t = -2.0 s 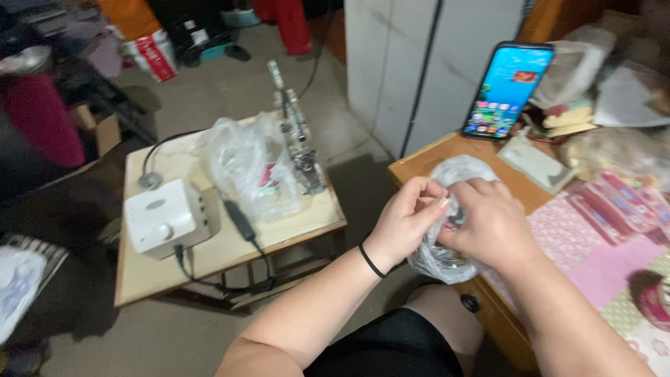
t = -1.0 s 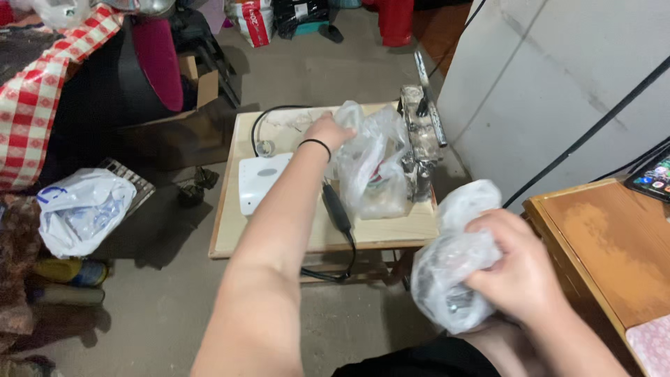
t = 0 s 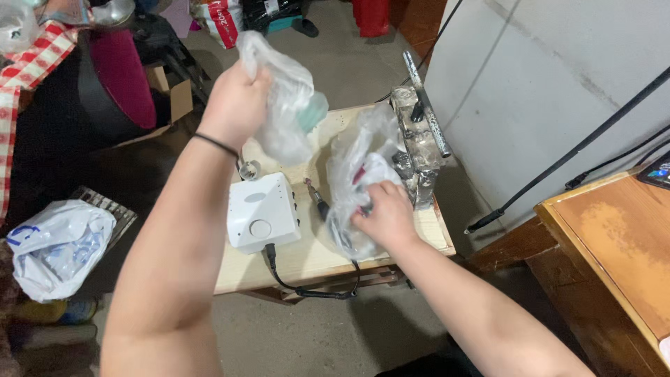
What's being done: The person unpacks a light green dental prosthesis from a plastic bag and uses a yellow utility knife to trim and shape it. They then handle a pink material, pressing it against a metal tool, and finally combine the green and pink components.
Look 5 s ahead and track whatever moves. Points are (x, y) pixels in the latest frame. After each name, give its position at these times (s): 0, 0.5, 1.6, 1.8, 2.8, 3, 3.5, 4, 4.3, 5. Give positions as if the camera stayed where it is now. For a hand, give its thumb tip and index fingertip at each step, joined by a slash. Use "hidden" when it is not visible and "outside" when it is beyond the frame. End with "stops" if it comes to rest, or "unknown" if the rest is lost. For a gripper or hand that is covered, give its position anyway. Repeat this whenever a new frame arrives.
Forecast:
crumpled translucent plastic bag with contents: (361, 209) (354, 175) (370, 195) stops
clear plastic bag: (285, 105) (281, 156) outside outside outside outside outside outside outside outside
left hand: (262, 71)/(262, 65) (269, 116)/(264, 109) outside outside outside outside outside outside outside outside
right hand: (355, 217)/(366, 196) (340, 206)/(357, 150) outside outside outside outside outside outside outside outside

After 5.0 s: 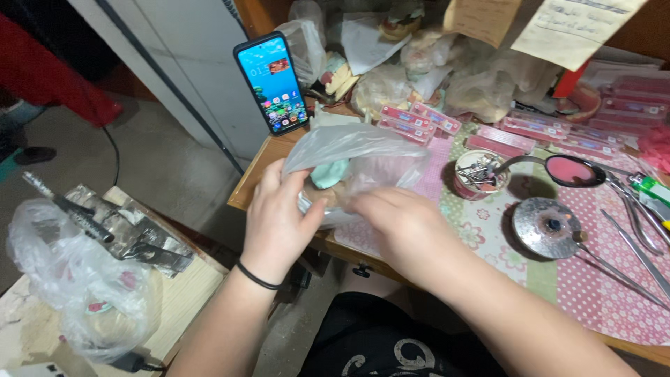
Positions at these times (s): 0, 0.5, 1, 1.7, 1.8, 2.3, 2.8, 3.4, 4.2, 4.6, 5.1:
clear plastic bag: (358, 170) (348, 172) (340, 170) (336, 185) (334, 184) (323, 186) (323, 180) (303, 141) (305, 153) stops
light green rounded dental cast: (329, 173) (340, 180) (351, 188) (411, 176) stops
white paper slip: hidden hidden hidden (308, 215) (308, 215) (301, 206) (282, 204) (346, 166) (347, 198) (326, 223) (338, 243)
left hand: (323, 204)/(309, 171) (309, 206)/(302, 189) (302, 201)/(290, 180) (307, 228)/(291, 198) (306, 230)/(291, 200) (280, 218)/(278, 205) (288, 212)/(286, 206) (302, 190)/(295, 149) (319, 176)/(316, 171) (291, 201)/(277, 222) (341, 225)/(320, 232)
right hand: (370, 211)/(343, 203) (332, 180)/(337, 174) (382, 205)/(376, 193) (428, 199)/(416, 187) (374, 213)/(351, 211) (333, 179)/(326, 173) (313, 215)/(296, 199) (367, 157)/(363, 167) (366, 194)/(373, 180) (362, 251)/(361, 257) (361, 241)/(349, 245)

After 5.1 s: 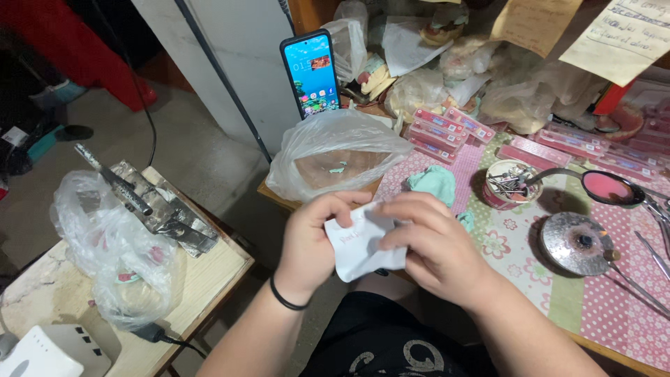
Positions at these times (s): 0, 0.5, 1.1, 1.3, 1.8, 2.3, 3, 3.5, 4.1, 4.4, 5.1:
clear plastic bag: (335, 155) (335, 155) (335, 155) (335, 155) (335, 155) (297, 174) (580, 338) outside outside outside outside
white paper slip: (365, 242) (381, 244) (379, 245) (382, 250) (420, 183) (397, 134) (398, 168) stops
left hand: (369, 225)/(348, 230) (375, 242)/(369, 215) (350, 230)/(362, 232) (357, 239)/(371, 241) (320, 187)/(332, 185) (247, 206)/(242, 157) (513, 327)/(544, 349) outside outside outside outside
right hand: (390, 243)/(377, 245) (410, 224)/(405, 221) (429, 256)/(399, 266) (413, 244)/(405, 264) (459, 194)/(431, 185) (387, 154)/(393, 138) (592, 354)/(624, 370) outside outside outside outside

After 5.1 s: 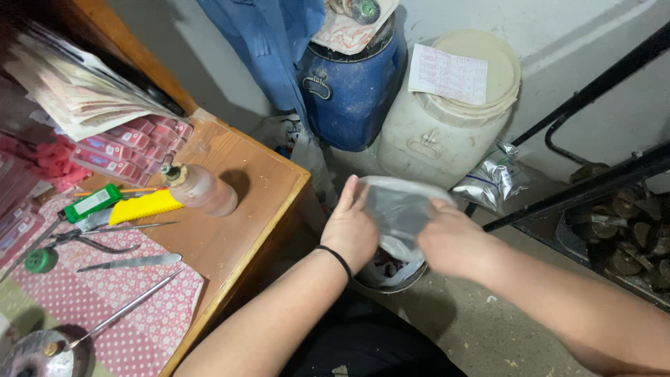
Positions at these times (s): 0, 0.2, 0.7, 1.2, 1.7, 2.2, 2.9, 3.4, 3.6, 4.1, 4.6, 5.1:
clear plastic bag: (403, 209) (402, 219) (405, 217) (351, 284) outside outside outside outside outside outside stops
yellow utility knife: (143, 206) (143, 206) (143, 206) (143, 206) (143, 206) (143, 206) (143, 206) (143, 206) (143, 206) (143, 206) (143, 206) (119, 212)
left hand: (365, 235)/(362, 230) (357, 239)/(353, 239) (352, 233)/(350, 229) outside/(304, 343) outside outside outside outside outside outside outside outside
right hand: (433, 252)/(440, 251) (431, 253)/(437, 246) (442, 254)/(421, 239) (423, 276)/(402, 283) outside outside outside outside outside outside outside (132, 225)/(123, 207)

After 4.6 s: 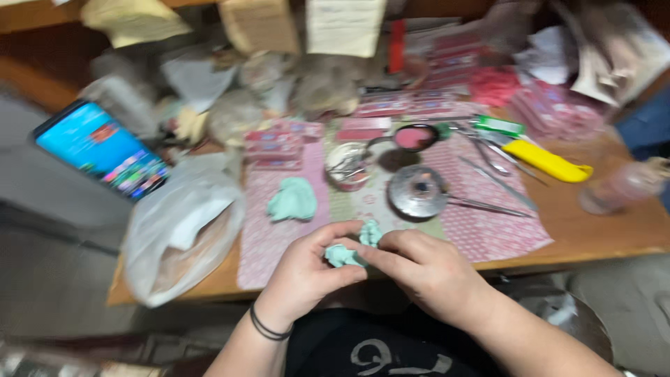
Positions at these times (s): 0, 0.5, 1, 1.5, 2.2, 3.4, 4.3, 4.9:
light green horseshoe-shaped dental cast: (354, 249) (385, 238) (419, 247) (635, 331) outside outside (647, 349) (653, 367)
yellow utility knife: (548, 160) (515, 149) (548, 187) outside hidden hidden hidden outside
left hand: (366, 273)/(364, 225) (393, 263)/(386, 211) (426, 277)/(422, 219) (643, 364)/(659, 302) outside outside outside/(659, 326) outside
right hand: (384, 265)/(363, 248) (528, 165)/(532, 150) (563, 208)/(546, 175) outside outside outside/(649, 375) (661, 365)/outside outside/(654, 366)

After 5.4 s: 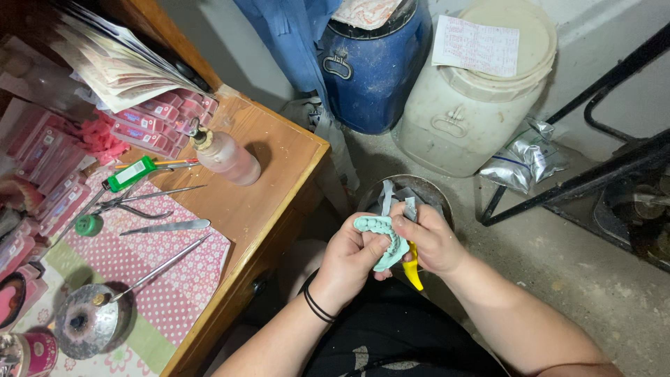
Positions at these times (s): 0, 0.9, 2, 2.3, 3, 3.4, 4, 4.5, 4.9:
light green horseshoe-shaped dental cast: (385, 240) (386, 228) (392, 228) (389, 231) (390, 233) (392, 236) (385, 227) stops
yellow utility knife: (410, 260) (428, 247) (446, 240) (440, 244) (425, 221) (431, 199) (425, 226) (421, 247) hidden
left hand: (389, 239)/(385, 224) (389, 223)/(390, 207) (390, 245)/(377, 206) (395, 258)/(392, 205) (404, 258)/(395, 205) (402, 260)/(395, 203) (401, 260)/(388, 191) (409, 265)/(398, 192) (401, 258)/(391, 193)
right hand: (393, 218)/(391, 233) (403, 231)/(403, 244) (412, 208)/(421, 220) (415, 207)/(418, 228) (401, 217)/(415, 242) (403, 196)/(416, 216) (423, 205)/(412, 217) (406, 272)/(400, 247) (405, 259)/(400, 250)

